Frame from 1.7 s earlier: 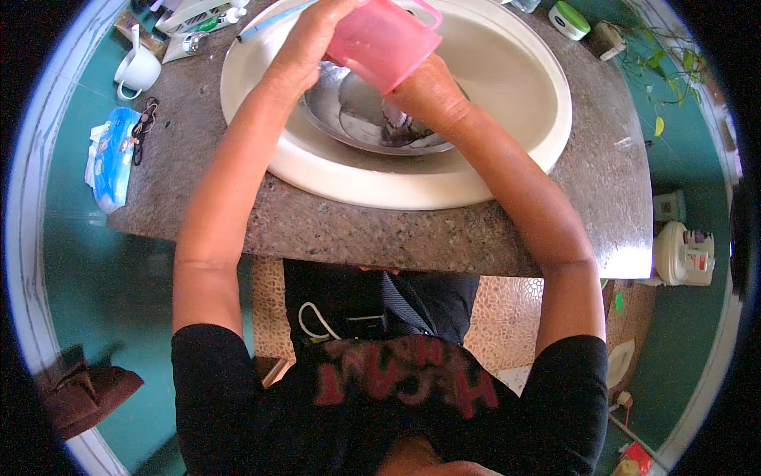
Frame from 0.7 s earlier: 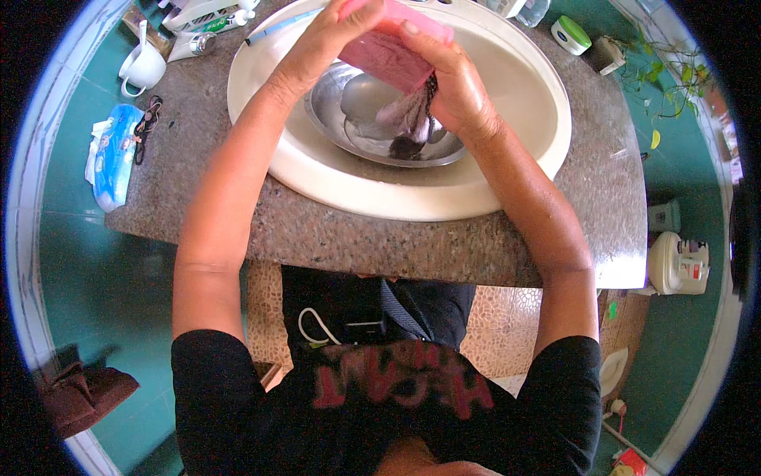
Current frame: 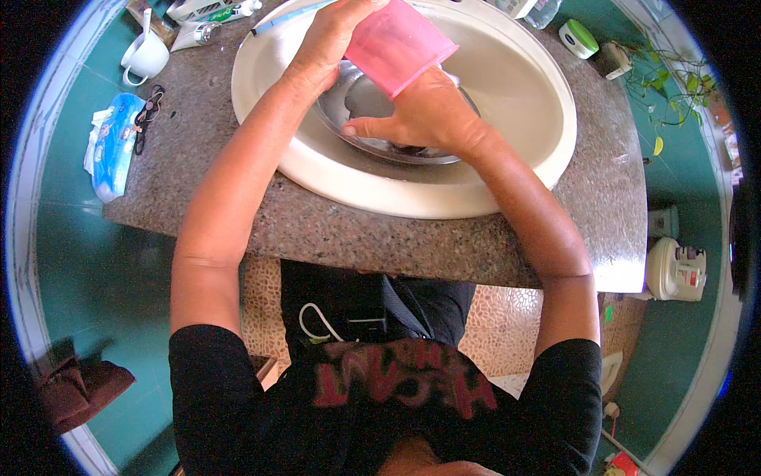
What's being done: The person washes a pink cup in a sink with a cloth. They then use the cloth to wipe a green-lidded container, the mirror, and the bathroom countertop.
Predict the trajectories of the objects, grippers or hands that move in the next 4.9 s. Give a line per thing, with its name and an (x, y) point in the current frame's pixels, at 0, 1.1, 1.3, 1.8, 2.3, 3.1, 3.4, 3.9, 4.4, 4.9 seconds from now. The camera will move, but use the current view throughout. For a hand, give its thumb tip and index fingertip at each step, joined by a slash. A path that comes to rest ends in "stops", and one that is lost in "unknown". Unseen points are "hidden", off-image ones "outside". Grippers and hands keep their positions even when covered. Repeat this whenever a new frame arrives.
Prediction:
translucent pink plastic cup: (398, 45) (422, 34) (410, 36) (408, 32) (407, 38) (409, 36) (401, 53) (397, 44) (388, 32) (378, 33)
grey-pink cloth: (407, 145) (419, 107) (413, 114) (428, 117) (391, 134) (410, 132) (422, 117) (403, 138) (414, 99) (392, 129)
left hand: outside/(399, 9) (383, 3)/outside (388, 13)/outside (358, 4)/(376, 6) (359, 1)/(380, 2) (389, 8)/(401, 5) (389, 11)/outside (373, 2)/outside outside outside
right hand: (351, 123)/(355, 48) (452, 12)/(418, 7) (448, 12)/(404, 5) (377, 85)/(369, 36) (376, 103)/(369, 64) (378, 89)/(372, 41) (389, 64)/(376, 40) (365, 108)/(354, 47) (466, 8)/(408, 3) (363, 88)/(358, 60)

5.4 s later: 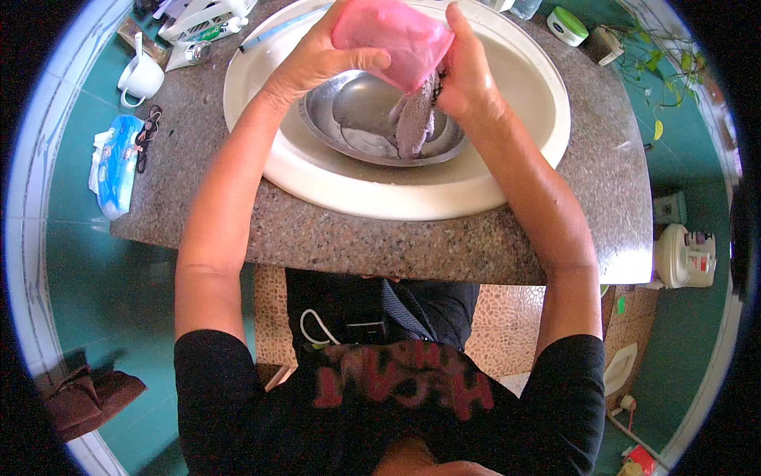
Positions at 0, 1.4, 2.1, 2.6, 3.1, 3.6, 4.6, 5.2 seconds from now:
translucent pink plastic cup: (396, 42) (323, 8) (304, 27) (343, 24) (357, 28) (349, 45) (375, 80) (387, 90)
grey-pink cloth: (414, 117) (403, 122) (395, 139) (393, 122) (417, 129) (366, 39) (425, 55) (419, 49)
left hand: (388, 62)/outside (271, 3)/outside (294, 1)/(348, 1) (310, 0)/(323, 11) (335, 10)/(338, 16) (345, 13)/(357, 16) (360, 32)/(380, 36) (387, 41)/(397, 45)
right hand: (443, 5)/(389, 16) (390, 91)/(389, 82) (398, 144)/(395, 116) (398, 125)/(392, 102) (398, 126)/(399, 102) (366, 30)/(365, 13) (408, 23)/(397, 20) (410, 28)/(404, 30)

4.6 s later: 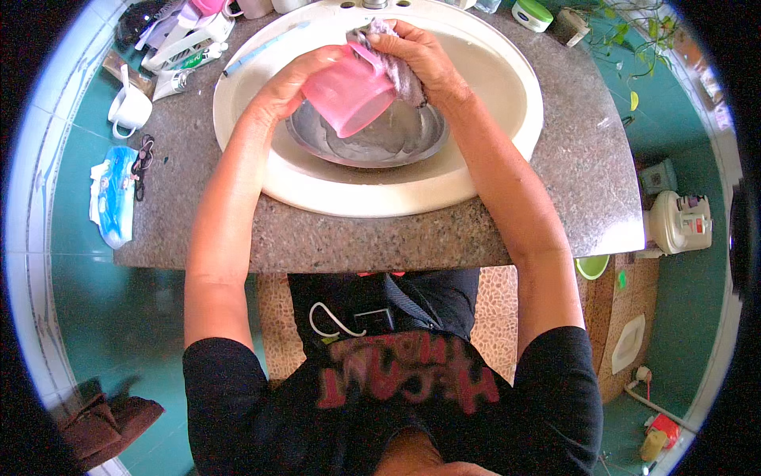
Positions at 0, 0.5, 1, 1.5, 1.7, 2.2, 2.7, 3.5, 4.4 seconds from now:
translucent pink plastic cup: (352, 90) (364, 98) (351, 88) (319, 64) (337, 58) (316, 38) (315, 63) (328, 73) (356, 43)
grey-pink cloth: (395, 62) (388, 56) (367, 39) (350, 56) (370, 52) (346, 70) (368, 66) (384, 90) (388, 124)
left hand: (333, 48)/(351, 49) (359, 53)/(368, 55) (337, 45)/(329, 46) (311, 36)/(299, 39) (321, 30)/(303, 29) (290, 23)/(281, 20) (289, 37)/(297, 17) (313, 40)/(306, 23) (317, 19)/(345, 42)
right hand: (375, 34)/(365, 33) (378, 38)/(373, 41) (364, 43)/(363, 29) (350, 64)/(344, 53) (362, 57)/(361, 45) (342, 75)/(335, 71) (363, 50)/(355, 39) (366, 52)/(366, 50) outside

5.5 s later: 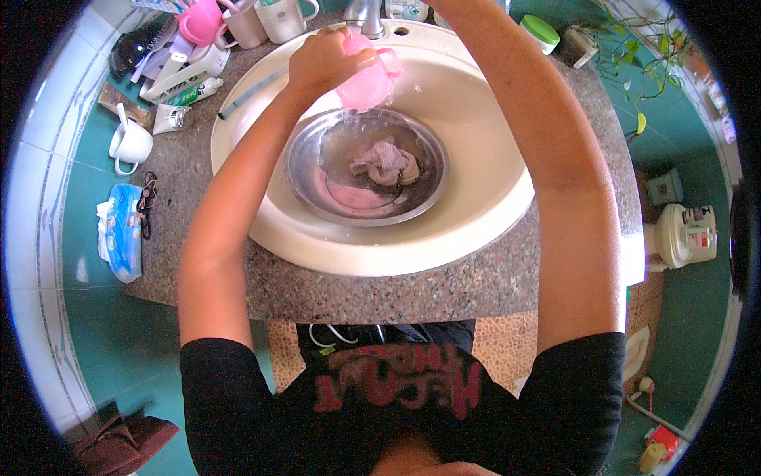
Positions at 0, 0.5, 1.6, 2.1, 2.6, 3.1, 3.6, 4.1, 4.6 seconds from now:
translucent pink plastic cup: (366, 76) (335, 71) (320, 100) (364, 107) (356, 99) (368, 86) (373, 89) (372, 102) (371, 102)
light blue toothbrush: (252, 92) (252, 92) (252, 92) (252, 92) (252, 92) (268, 75) (248, 53) (325, 76) (356, 106)
left hand: (375, 54)/(347, 36) (318, 62)/(342, 67) (267, 75)/(302, 69) (355, 99)/(346, 57) (321, 93)/(329, 52) (259, 81)/(254, 71) (249, 45)/(251, 41) (299, 77)/(304, 64) (325, 100)/(333, 94)
right hand: outside outside (376, 74)/(361, 88) (372, 109)/(362, 105) (378, 99)/(370, 85) (402, 80)/(388, 82) (406, 86)/(394, 79) stops

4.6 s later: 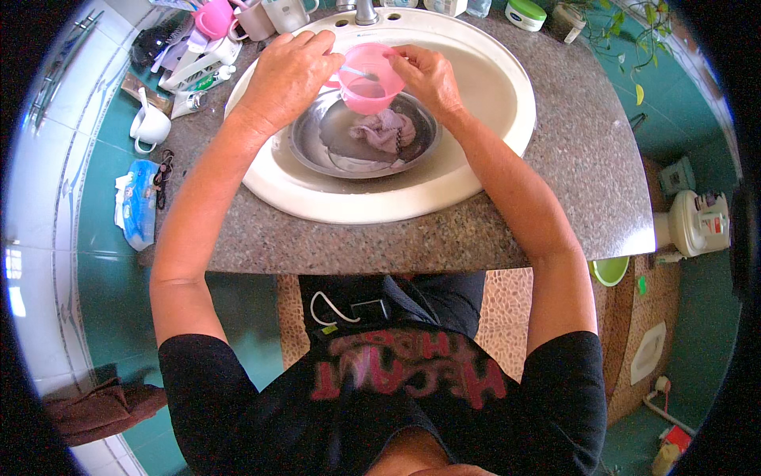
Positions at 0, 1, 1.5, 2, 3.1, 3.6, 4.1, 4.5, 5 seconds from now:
translucent pink plastic cup: (370, 79) (307, 25) (295, 29) (286, 27) stops
grey-pink cloth: (383, 130) (383, 130) (378, 130) (360, 94) (364, 80) (356, 90) (371, 89) (374, 76) (457, 67)
light blue toothbrush: (347, 70) outside (262, 11) (252, 22) stops
left hand: (323, 69)/(330, 64) (293, 37)/(292, 28) (303, 29)/(305, 3) (333, 53)/(365, 73) (371, 57)/(383, 76) (378, 74)/(378, 87) (390, 80)/(380, 92) (394, 85)/(365, 76) (430, 48)/(426, 60)
right hand: (392, 59)/(392, 56) (385, 79)/(388, 78) (383, 142)/(385, 118) (364, 80)/(373, 79) (345, 32)/(335, 44) (313, 49)/(315, 41) (331, 49)/(343, 48) (354, 42)/(369, 47) (452, 55)/(446, 35)

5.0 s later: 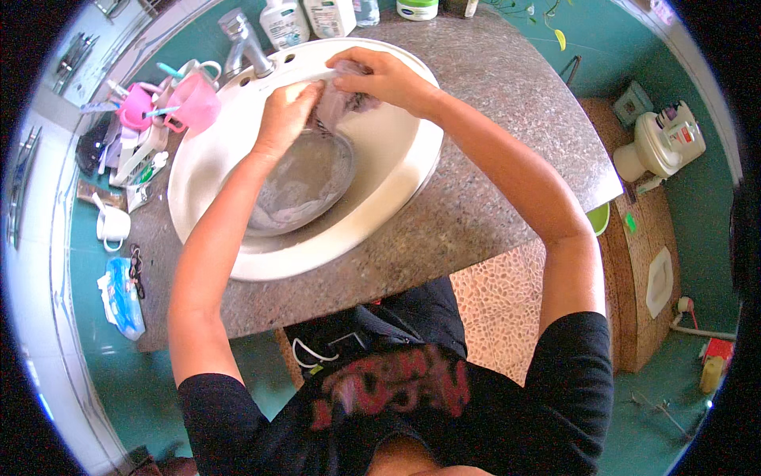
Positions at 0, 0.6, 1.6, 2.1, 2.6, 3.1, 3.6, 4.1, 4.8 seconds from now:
grey-pink cloth: (341, 95) (487, 73) (494, 67) (493, 87) (497, 96) (502, 101) (487, 101) (474, 99) (491, 83)
white container with green lid: (417, 7) (410, 3) (476, 96) (482, 102) (479, 97) (478, 96) (475, 93) (470, 88) (483, 97)
left hand: (318, 83)/(321, 94) (419, 10)/outside (486, 125)/(457, 62) (492, 130)/(464, 79) (489, 126)/(461, 76) (489, 125)/(461, 76) (487, 124)/(458, 75) (484, 122)/(453, 73) (492, 126)/(464, 77)
right hand: (334, 84)/(329, 63) (478, 75)/(494, 59) (490, 66)/(498, 59) (503, 95)/(492, 80) (507, 102)/(491, 90) (505, 106)/(492, 90) (493, 108)/(484, 90) (485, 103)/(475, 87) (503, 90)/(495, 74)

